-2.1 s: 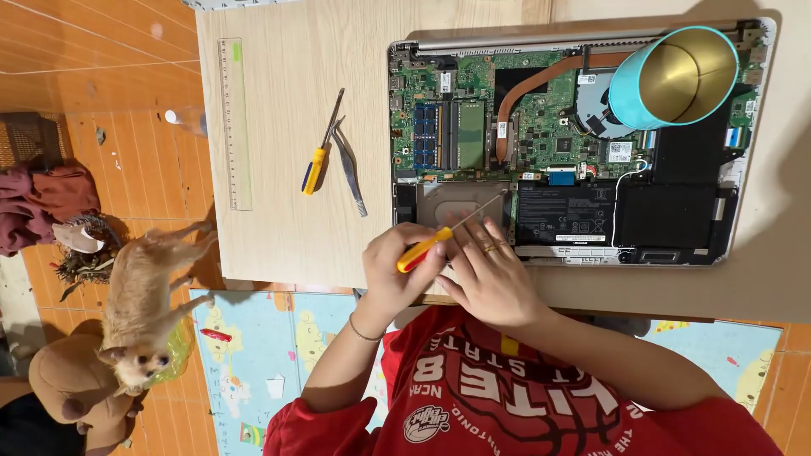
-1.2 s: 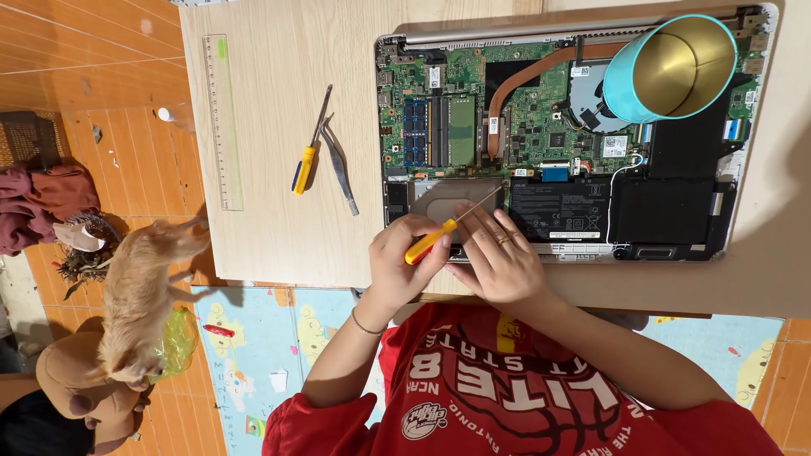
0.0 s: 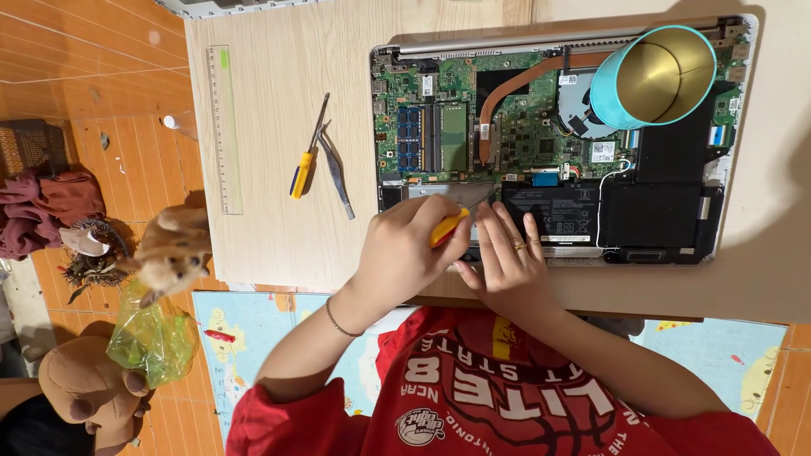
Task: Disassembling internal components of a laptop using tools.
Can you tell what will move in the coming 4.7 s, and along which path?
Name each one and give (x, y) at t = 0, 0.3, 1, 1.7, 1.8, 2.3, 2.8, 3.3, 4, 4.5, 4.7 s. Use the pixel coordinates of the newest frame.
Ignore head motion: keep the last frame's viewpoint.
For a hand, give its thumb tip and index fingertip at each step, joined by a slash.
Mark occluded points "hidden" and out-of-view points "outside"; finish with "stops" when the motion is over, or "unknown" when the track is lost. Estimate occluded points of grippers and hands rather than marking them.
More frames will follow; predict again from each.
left hand: (467, 222)/(452, 214) (480, 215)/(492, 202) (505, 233)/(509, 228) (511, 199)/(518, 179) (492, 197)/(491, 193) (514, 211)/(529, 199) (497, 197)/(493, 193) (519, 213)/(539, 202) (489, 205)/(489, 208) (492, 214)/(481, 220) (460, 237)/(465, 220)
right hand: (460, 256)/(483, 213) (460, 266)/(477, 226) (460, 272)/(472, 239) (466, 266)/(482, 234) (472, 265)/(491, 232) stops

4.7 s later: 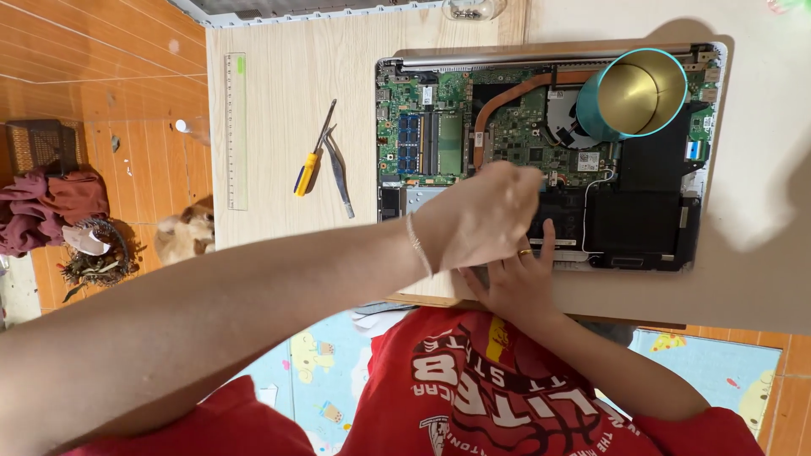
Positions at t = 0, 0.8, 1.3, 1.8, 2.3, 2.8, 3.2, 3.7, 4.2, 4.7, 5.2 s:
yellow and red screwdriver: hidden hidden hidden hidden (417, 149) (365, 182) (469, 219) (495, 236) (497, 237) (502, 235) (470, 246)
teal tin with gold interior: (634, 95) (634, 95) (634, 95) (634, 95) (634, 95) (628, 89) (579, 152) (565, 173) (561, 175) (558, 176) (562, 150)
left hand: (454, 236)/(459, 219) (480, 221)/(476, 213) (494, 193)/(492, 186) (493, 231)/(484, 227) (417, 169)/(425, 138) (377, 197)/(367, 187) (459, 239)/(449, 217) (499, 254)/(485, 235) (499, 253)/(485, 242) (504, 251)/(490, 241) (465, 262)/(453, 249)
right hand: (463, 265)/(482, 233) (462, 266)/(479, 235) (460, 261)/(482, 231) (460, 265)/(482, 235) (608, 136)/(739, 39) (578, 135)/(672, 48) (555, 163)/(606, 121) (546, 175)/(582, 156) (544, 176)/(579, 157) (541, 178)/(576, 157) (541, 173)/(581, 131)

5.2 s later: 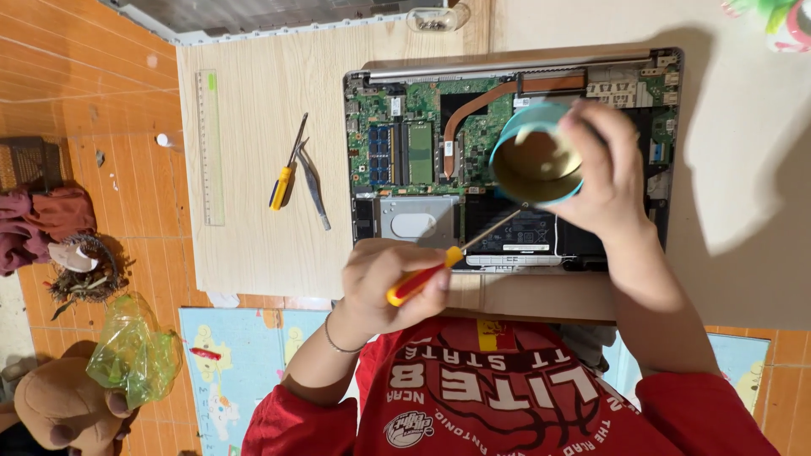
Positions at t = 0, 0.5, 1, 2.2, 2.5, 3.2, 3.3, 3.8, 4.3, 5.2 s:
yellow and red screwdriver: (454, 255) (391, 271) (404, 257) (411, 262) (400, 259) (436, 265) (437, 264) hidden hidden hidden
teal tin with gold interior: (540, 155) (572, 106) stops
left hand: (450, 271)/(437, 258) (372, 272)/(374, 272) (387, 251)/(390, 257) (402, 267)/(397, 262) (391, 266)/(388, 262) (438, 272)/(426, 267) (440, 272)/(428, 267) (448, 280)/(458, 271) (458, 279)/(454, 272) (481, 263)/(471, 247)
right hand: (523, 177)/(557, 136) (536, 150)/(611, 69) (498, 241)/(469, 231) (472, 244)/(473, 232) (473, 244)/(473, 238) (477, 242)/(473, 229) (477, 242)/(473, 229) (478, 239)/(474, 227) (481, 246)/(475, 228) (478, 246)/(474, 229)

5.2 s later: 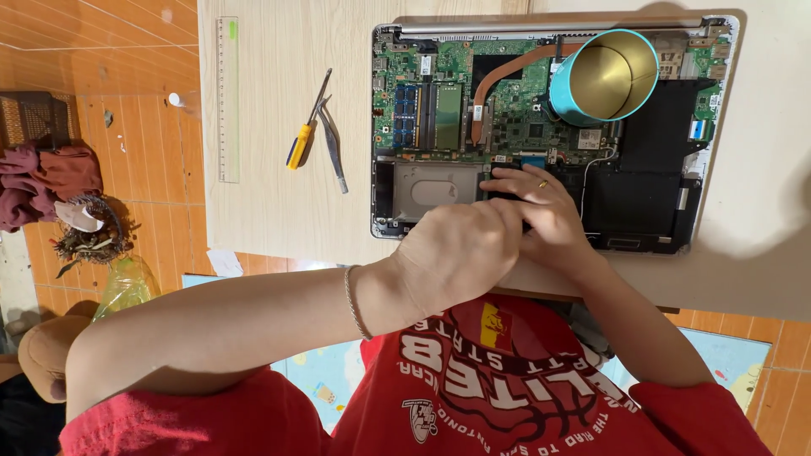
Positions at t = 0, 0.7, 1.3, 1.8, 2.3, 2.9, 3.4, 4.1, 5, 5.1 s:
yellow and red screwdriver: hidden hidden hidden hidden hidden hidden hidden hidden (406, 178) (366, 172)
left hand: (495, 237)/(487, 221) (475, 234)/(481, 211) (486, 227)/(479, 219) (472, 241)/(468, 238) (483, 237)/(481, 227) (509, 236)/(516, 196) (481, 247)/(478, 251) (497, 234)/(506, 224) (381, 205)/(407, 181) (359, 192)/(370, 171)
right hand: (491, 224)/(489, 205) (496, 228)/(490, 205) (492, 226)/(487, 206) (494, 220)/(486, 200) (496, 217)/(488, 203) (493, 228)/(490, 214) (493, 227)/(489, 219) (496, 232)/(490, 215) (490, 232)/(491, 226) (480, 236)/(491, 218)

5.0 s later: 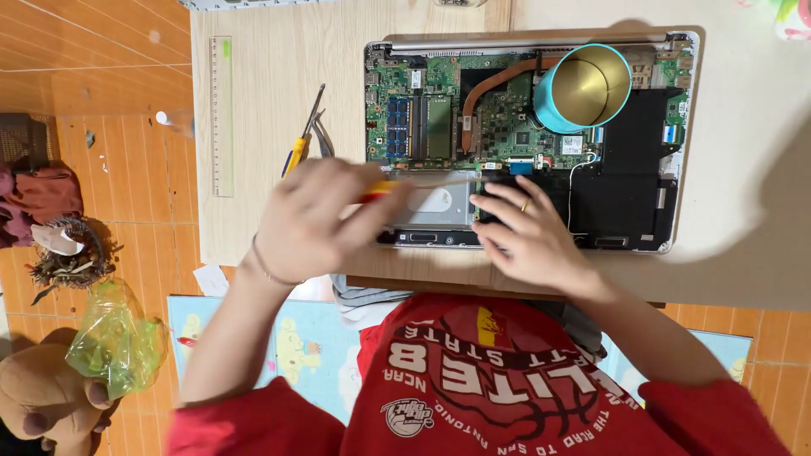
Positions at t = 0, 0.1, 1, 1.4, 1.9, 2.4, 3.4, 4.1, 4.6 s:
yellow and red screwdriver: (400, 185) (362, 181) (345, 195) (421, 223) (460, 209) (466, 203) (408, 218) (351, 202) (356, 202)
teal tin with gold interior: (583, 89) (583, 89) (579, 84) (526, 135) (521, 146) (519, 149) (549, 98) (560, 94) (560, 94)
left hand: (377, 212)/(401, 188) (356, 200)/(366, 179) (336, 209)/(349, 196) (409, 241)/(397, 220) (464, 225)/(447, 209) (471, 217)/(457, 203) (399, 229)/(391, 218) (340, 206)/(343, 207) (345, 206)/(347, 206)
right hand: (479, 238)/(480, 232) (471, 243)/(480, 225) (552, 130)/(620, 58) (502, 170)/(554, 108) (505, 168)/(546, 130) (505, 169)/(541, 133) (521, 143)/(584, 65) (425, 191)/(424, 173) (422, 177)/(426, 169)

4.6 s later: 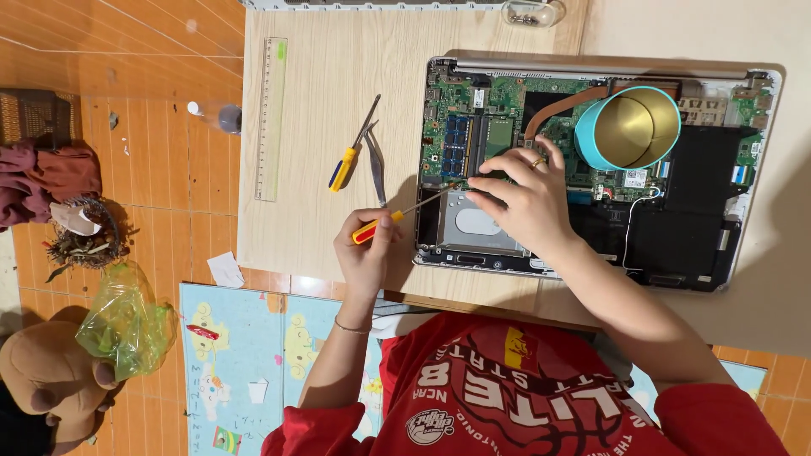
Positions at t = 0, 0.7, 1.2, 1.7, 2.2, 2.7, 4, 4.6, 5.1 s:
yellow and red screwdriver: (399, 214) (399, 215) (384, 216) (418, 207) (421, 204) (420, 204) (420, 202) (431, 183) hidden
left hand: (388, 217)/(389, 217) (389, 219)/(391, 217) (373, 221)/(373, 220) (419, 212)/(408, 207) (421, 206)/(410, 204) (422, 206)/(413, 204) (426, 201)/(415, 197) (445, 178)/(422, 183) (455, 202)/(453, 200)
right hand: (470, 195)/(476, 188) (469, 194)/(464, 192) (469, 197)/(460, 193) (470, 199)/(468, 189) (472, 198)/(468, 190) (470, 198)/(465, 189) (470, 198)/(468, 187) stops

